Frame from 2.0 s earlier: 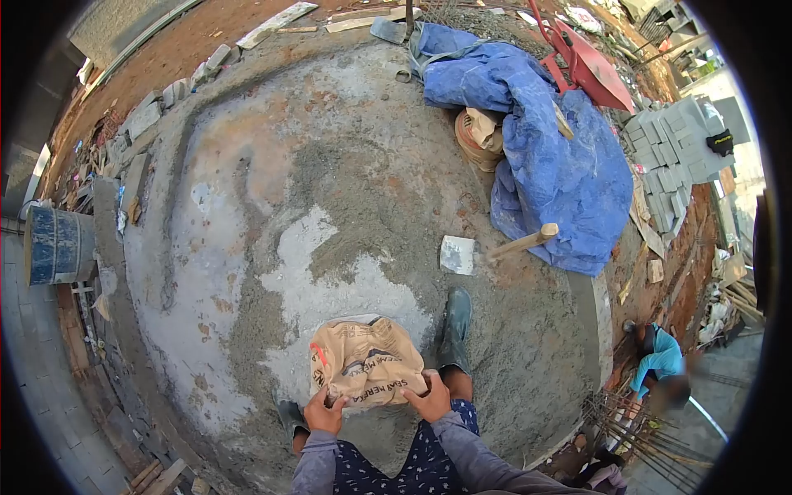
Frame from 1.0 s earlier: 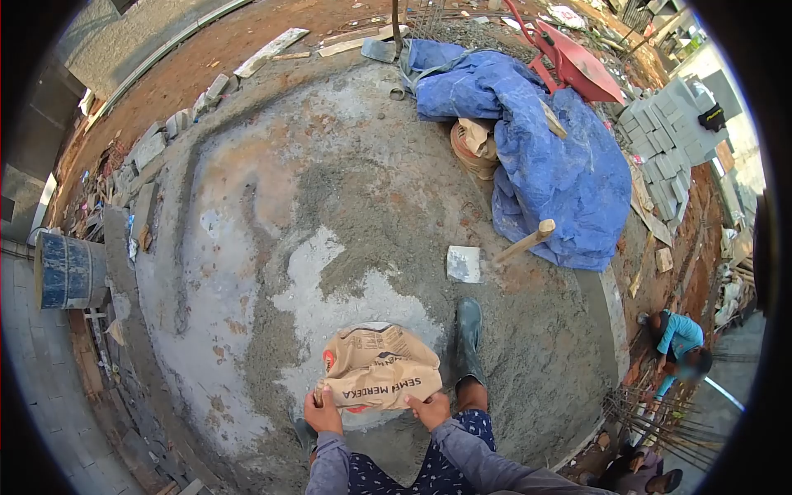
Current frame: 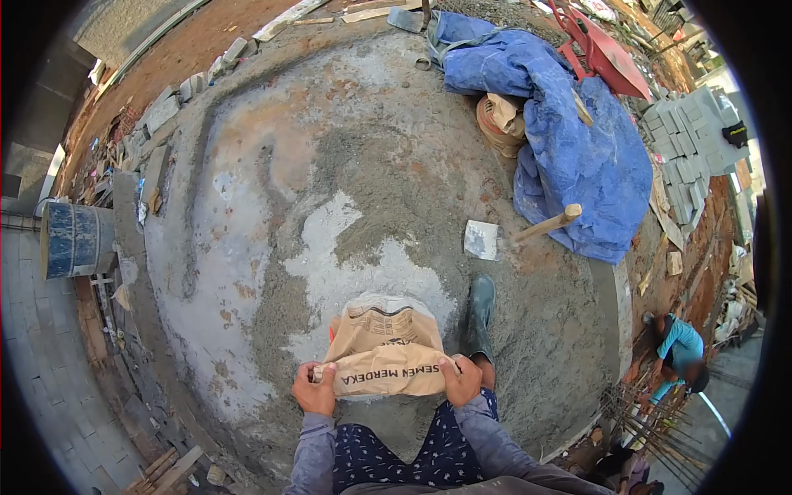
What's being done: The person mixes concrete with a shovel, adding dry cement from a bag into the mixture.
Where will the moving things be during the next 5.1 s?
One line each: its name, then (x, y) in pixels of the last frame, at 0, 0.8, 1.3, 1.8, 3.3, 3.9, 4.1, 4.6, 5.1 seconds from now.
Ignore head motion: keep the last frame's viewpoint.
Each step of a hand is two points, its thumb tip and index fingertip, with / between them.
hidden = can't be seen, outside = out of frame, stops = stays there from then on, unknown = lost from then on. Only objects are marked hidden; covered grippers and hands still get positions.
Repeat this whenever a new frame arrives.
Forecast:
brown paper cement bag: (385, 353) (358, 367) (302, 440) (341, 438) (263, 439) (240, 464) (240, 463) (247, 490) (250, 432)
left hand: (333, 366)/(322, 366) (324, 409)/(326, 397) (253, 408)/(254, 406) (259, 402)/(262, 403) (178, 345)/(184, 330) (137, 360)/(146, 344) (141, 358)/(150, 340) (148, 400)/(151, 394) (172, 346)/(178, 338)
right hand: (443, 361)/(448, 363) (429, 367)/(435, 364) (372, 475)/(388, 471) (409, 470)/(418, 459) outside outside outside outside (314, 490)/(319, 486)

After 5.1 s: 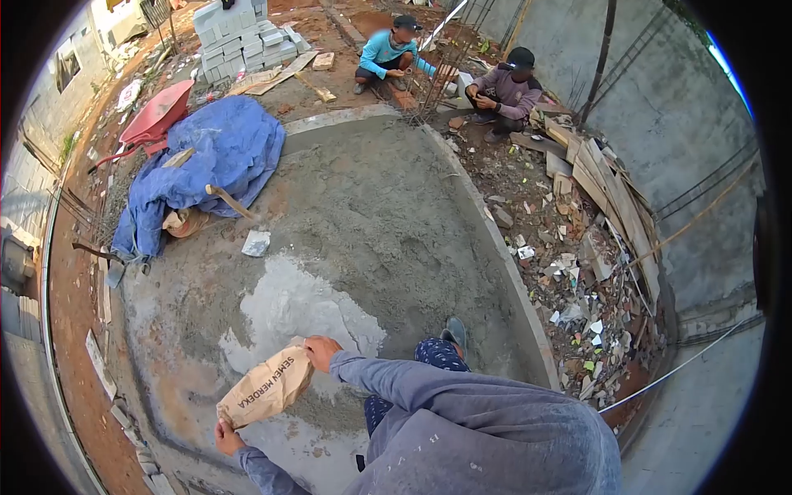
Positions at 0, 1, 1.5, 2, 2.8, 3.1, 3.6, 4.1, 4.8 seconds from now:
brown paper cement bag: (267, 386) (297, 380) (342, 367) (371, 350) (334, 393) (327, 396) (306, 387) (280, 427) (415, 335)
left hand: (218, 419)/(221, 420) (256, 411)/(251, 412) (281, 419)/(273, 426) (326, 396)/(321, 401) (303, 418)/(301, 417) (290, 417)/(287, 416) (260, 435)/(258, 433) (251, 444)/(247, 442) (411, 321)/(407, 319)
right hand: (308, 352)/(307, 349) (477, 296)/(476, 292) (552, 319)/(551, 320) (531, 294)/(529, 294) (489, 328)/(485, 327) (495, 326)/(492, 325) (500, 334)/(498, 334) (506, 336)/(503, 336) (520, 334)/(519, 315)

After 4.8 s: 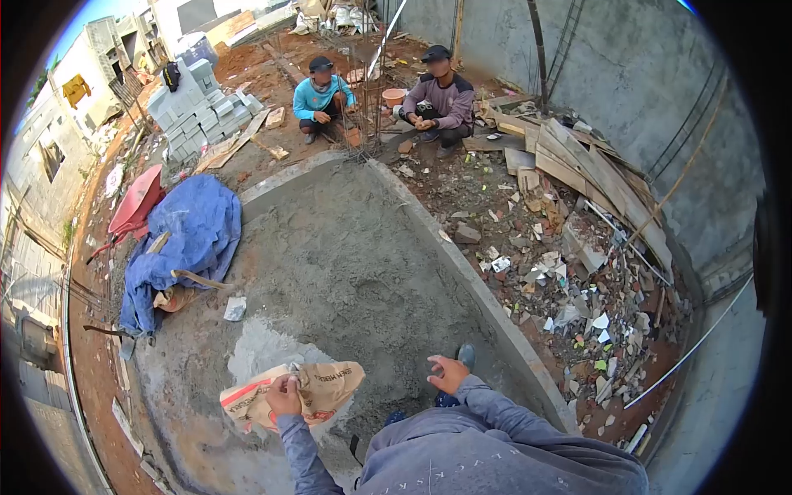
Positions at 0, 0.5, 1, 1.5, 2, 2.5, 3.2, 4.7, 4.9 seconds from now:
brown paper cement bag: (299, 392) (499, 256) (574, 258) (639, 249) (608, 288) (608, 288) hidden hidden hidden
left hand: (292, 380)/(291, 378) (539, 273)/(536, 271) (554, 273)/(550, 272) (489, 292)/(483, 291) (448, 333)/(443, 332) (451, 312)/(426, 297) outside outside outside
right hand: (430, 381)/(431, 359) (523, 292)/(540, 271) (594, 280)/(601, 282) (650, 281)/(653, 290) (526, 327)/(523, 327) (473, 308)/(466, 311) (309, 390)/(305, 390) (197, 467)/(199, 467) (178, 468)/(179, 469)

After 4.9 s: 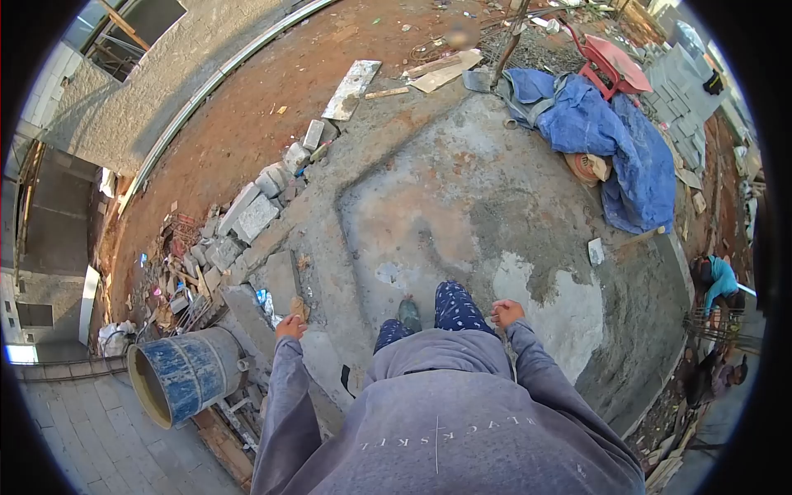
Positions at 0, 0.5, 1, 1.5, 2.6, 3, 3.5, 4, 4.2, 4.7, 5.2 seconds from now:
wooden-handled hoe (shovel): (625, 241) (625, 241) (625, 241) (625, 241) (625, 241) (624, 243) (601, 239) (617, 242) (607, 233) (587, 212) (598, 226)
left hand: (298, 316)/(299, 313) (368, 215)/(367, 215) (409, 152)/(407, 154) (452, 138)/(450, 142) (531, 98)/(532, 102) (594, 111)/(592, 115) (630, 151)/(628, 155) (628, 190)/(624, 191) (625, 207)/(620, 207) (601, 209)/(603, 206) (609, 223)/(612, 221)
right hand: (497, 309)/(492, 307) (512, 286)/(508, 285) (548, 223)/(544, 219) (545, 269)/(542, 264) (659, 200)/(659, 203) (653, 227)/(652, 231) (625, 217)/(623, 219) (631, 217)/(626, 220) (618, 209)/(612, 213) (601, 178)/(594, 180) (599, 193)/(595, 199)

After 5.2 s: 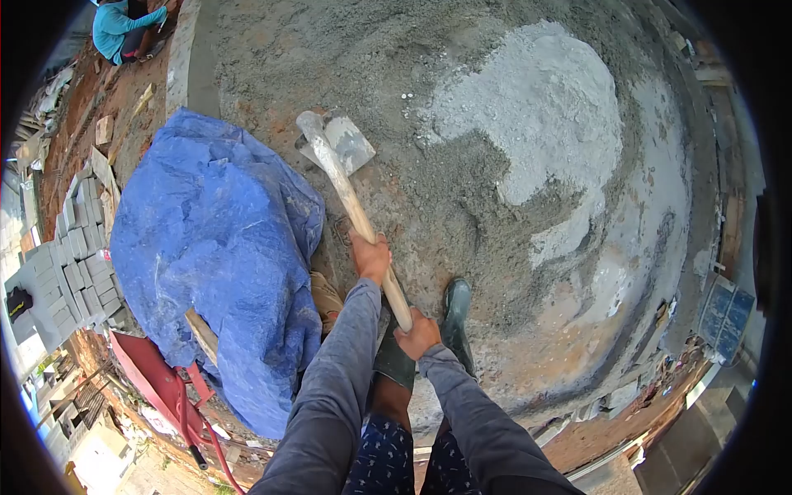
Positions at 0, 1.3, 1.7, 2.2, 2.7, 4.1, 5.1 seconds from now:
wooden-handled hoe (shovel): (353, 208) (383, 232) (403, 299) (366, 253) (367, 297) (430, 371) (442, 406)
left hand: (382, 237)/(362, 230) (413, 266)/(395, 261) (438, 341)/(419, 336) (402, 310)/(384, 300) (394, 362)/(374, 353) (465, 427)/(452, 424) (468, 449)/(454, 446)
right hand: (400, 331)/(409, 316) (438, 355)/(446, 342) (445, 416)/(454, 402) (404, 386)/(412, 372) (384, 418)/(393, 407) (463, 466)/(471, 455) (470, 488)/(476, 478)

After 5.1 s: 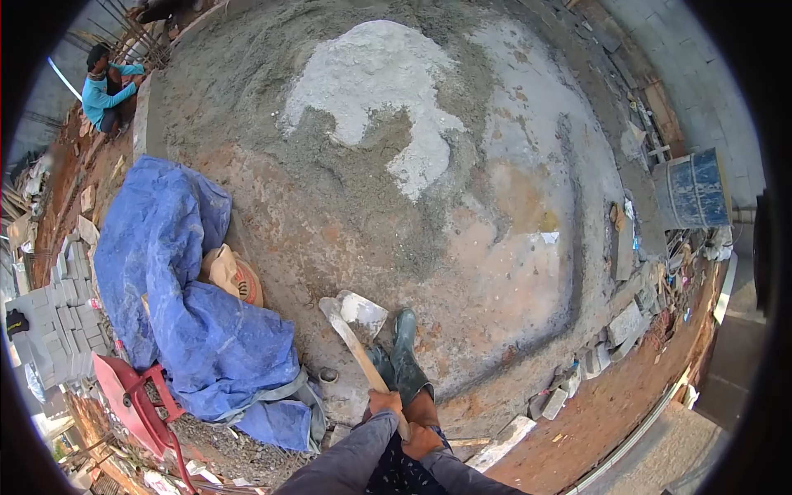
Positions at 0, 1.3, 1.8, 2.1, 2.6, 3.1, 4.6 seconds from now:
wooden-handled hoe (shovel): (360, 353) (544, 258) (527, 305) (495, 333) (447, 377) (486, 333) (561, 327)
left hand: (392, 391)/(378, 391) (545, 290)/(530, 283) (525, 339)/(511, 332) (485, 365)/(471, 359) (439, 416)/(427, 406) (477, 375)/(468, 367) (555, 360)/(550, 359)
right hand: (405, 438)/(412, 425) (544, 324)/(548, 319) (506, 366)/(509, 367) (471, 393)/(474, 394) (421, 446)/(428, 445) (468, 413)/(473, 407) (556, 399)/(555, 395)

